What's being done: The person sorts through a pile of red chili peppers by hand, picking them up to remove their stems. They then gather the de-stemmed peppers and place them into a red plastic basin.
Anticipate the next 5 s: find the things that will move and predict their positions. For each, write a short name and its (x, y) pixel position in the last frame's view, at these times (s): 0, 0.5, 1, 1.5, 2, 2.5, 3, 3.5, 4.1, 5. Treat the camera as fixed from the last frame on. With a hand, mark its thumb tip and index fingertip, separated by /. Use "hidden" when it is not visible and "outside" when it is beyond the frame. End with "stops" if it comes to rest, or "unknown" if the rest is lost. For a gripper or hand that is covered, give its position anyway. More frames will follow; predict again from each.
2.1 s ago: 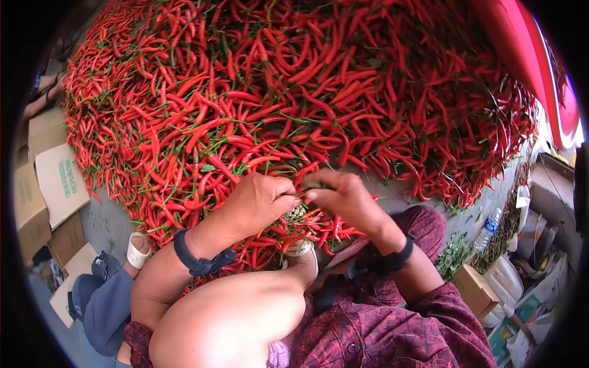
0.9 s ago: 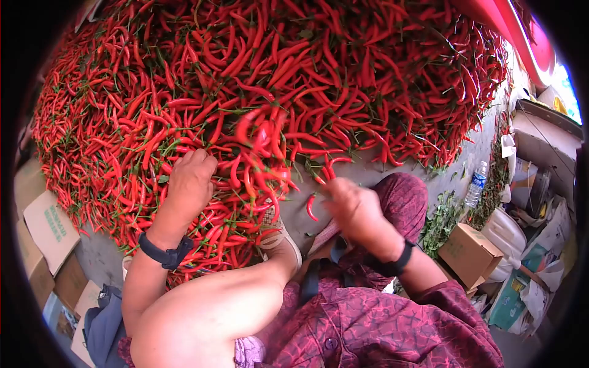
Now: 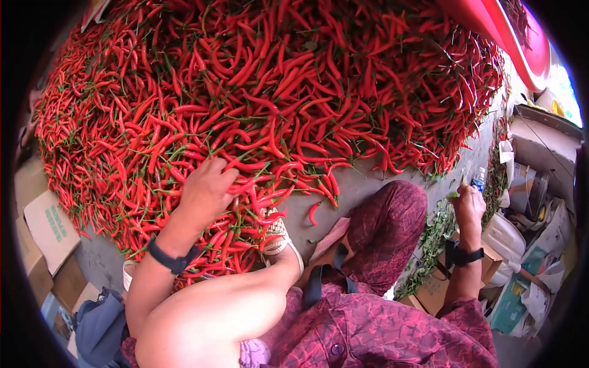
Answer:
pile of red chili peppers: (256, 106) (256, 106) (256, 106) (256, 106) (233, 107) (212, 105) (161, 77) (177, 101) (183, 95) (183, 95)
left hand: (233, 193)/(233, 174) (222, 197)/(223, 183) (215, 197)/(225, 178) (222, 199)/(227, 177) (174, 103)/(166, 88) (182, 114)/(169, 122) (169, 190)/(157, 196) (173, 324)/(179, 333) (215, 272)/(205, 256) (170, 202)/(160, 192)
right hand: (456, 197)/(461, 195) (324, 173)/(330, 166) (317, 181)/(323, 177) (335, 191)/(342, 187) (380, 211)/(381, 204) (259, 162)/(246, 157) (207, 239)/(197, 207) (208, 283)/(178, 268) (282, 225)/(264, 211) (298, 169)/(291, 158)

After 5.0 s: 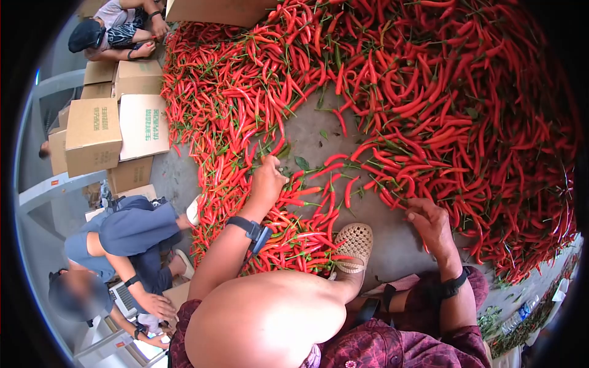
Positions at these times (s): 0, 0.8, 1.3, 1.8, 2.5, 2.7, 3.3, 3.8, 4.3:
pile of red chili peppers: (350, 97) (350, 97) (350, 97) (350, 97) (350, 97) (437, 113) (404, 95) (404, 112) (393, 101)
bunch of green leaves: (301, 164) (301, 164) (329, 152) (328, 162) hidden hidden hidden hidden hidden
left hand: (282, 176)/(278, 162) (292, 166)/(286, 156) (324, 161)/(329, 153) (325, 169)/(331, 156) (409, 79)/(410, 39) (404, 94)/(419, 58) (331, 139)/(348, 119) (363, 160)/(375, 135) (316, 127)/(308, 102)
right hand: (412, 216)/(411, 203) (328, 164)/(329, 151) (335, 162)/(340, 152) (334, 167)/(338, 163) (483, 356)/(486, 360) (487, 312)/(491, 315) (424, 157)/(441, 119) (398, 259)/(405, 232) (438, 161)/(458, 127)

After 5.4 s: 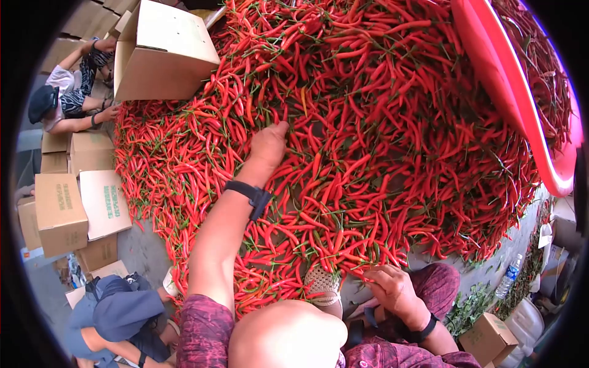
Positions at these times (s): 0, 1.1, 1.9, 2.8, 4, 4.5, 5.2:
pile of red chili peppers: (322, 147) (322, 147) (322, 147) (322, 147) (322, 147) (323, 161) (322, 160)
left hand: (283, 137)/(285, 130) (270, 129)/(272, 127) (329, 208)/(327, 191) (319, 187)/(312, 183) (289, 232)/(285, 222) (289, 220)/(278, 197) (314, 231)/(299, 193)
right hand: (371, 283)/(369, 275) (342, 264)/(339, 257) (449, 217)/(447, 212) (341, 187)/(339, 186) (401, 258)/(408, 242) (383, 259)/(395, 249) (380, 240)/(374, 231)

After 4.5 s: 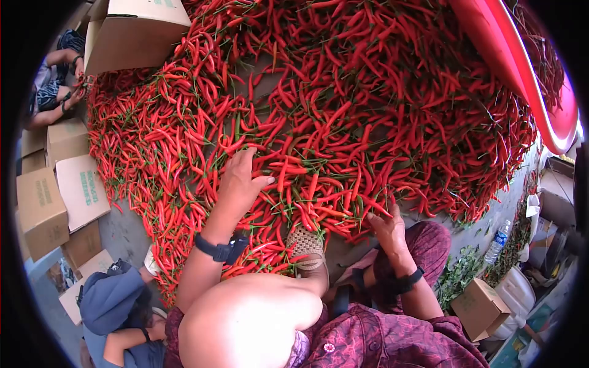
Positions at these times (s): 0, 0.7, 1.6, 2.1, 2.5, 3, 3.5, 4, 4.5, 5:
pile of red chili peppers: (299, 115) (299, 113) (294, 110) (303, 119) (307, 121) (292, 124) stops
left hand: (265, 175)/(252, 151) (293, 185)/(275, 146) (245, 161)/(239, 132) (237, 195)/(238, 166) (280, 205)/(280, 178) (234, 209)/(235, 207) (262, 205)/(259, 185) (277, 212)/(272, 205) (268, 199)/(266, 188) (262, 201)/(257, 188)
right hand: (369, 215)/(381, 205) (365, 193)/(357, 185) (337, 226)/(341, 189) (346, 216)/(348, 195) (294, 254)/(280, 229) (328, 184)/(324, 172) (358, 202)/(348, 190) (312, 163)/(320, 156) (317, 178)/(317, 169) (311, 187)/(311, 180)

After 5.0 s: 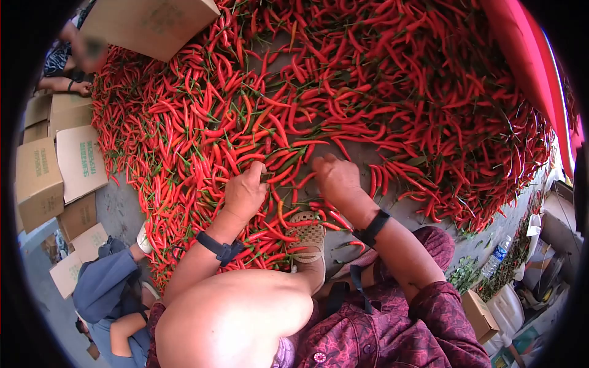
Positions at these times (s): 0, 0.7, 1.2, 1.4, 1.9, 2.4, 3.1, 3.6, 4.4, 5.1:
pile of red chili peppers: (304, 103) (304, 103) (304, 103) (304, 103) (328, 75) (319, 80) (311, 93) (304, 103) stops
red chili pepper: hidden hidden (315, 158) (381, 148) hidden hidden hidden hidden hidden hidden
red chili pepper with leafy stem: hidden hidden hidden hidden hidden hidden hidden hidden (341, 163) (350, 187)
left hand: (265, 185)/(260, 171) (272, 189)/(268, 174) (268, 183)/(264, 171) (275, 172)/(273, 160) (323, 126)/(327, 73) (300, 151)/(316, 135) (222, 131)/(218, 113) (224, 144)/(220, 119) (202, 145)/(199, 124) (258, 188)/(259, 167)
right hand: (318, 175)/(319, 168) (312, 151)/(317, 154) (322, 167)/(324, 163) (389, 161)/(384, 161) (480, 203)/(462, 188) (411, 194)/(423, 175) (363, 202)/(369, 189) (323, 149)/(321, 142) (342, 163)/(340, 167) (353, 189)/(350, 188)

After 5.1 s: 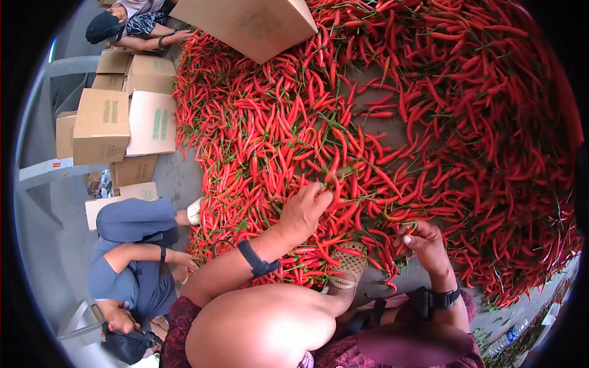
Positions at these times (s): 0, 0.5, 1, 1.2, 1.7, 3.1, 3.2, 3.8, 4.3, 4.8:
red chili pepper with leafy stem: (403, 234) (416, 232) (417, 236) (417, 234) (416, 234) (412, 232) (411, 232) (414, 237) stops
small bunch of red chili peppers: (329, 182) (307, 190) (258, 171) hidden hidden hidden hidden hidden hidden hidden
green leaf: (287, 222) (287, 222) (287, 222) (287, 222) (284, 221) (220, 187) (228, 190) (248, 212) (221, 200) (233, 181)
left hand: (321, 209)/(329, 191) (290, 197)/(297, 183) (251, 178)/(251, 169) (253, 177)/(247, 164) (277, 215)/(271, 207) (223, 190)/(224, 189) (228, 192)/(230, 185) (248, 214)/(251, 216) (229, 203)/(221, 197) (252, 221)/(249, 220)
right hand: (404, 236)/(402, 234) (420, 230)/(415, 228) (422, 232)/(418, 230) (423, 231)/(420, 229) (421, 229)/(419, 232) (417, 226)/(413, 225) (417, 226)/(412, 224) (419, 228)/(415, 226) stops

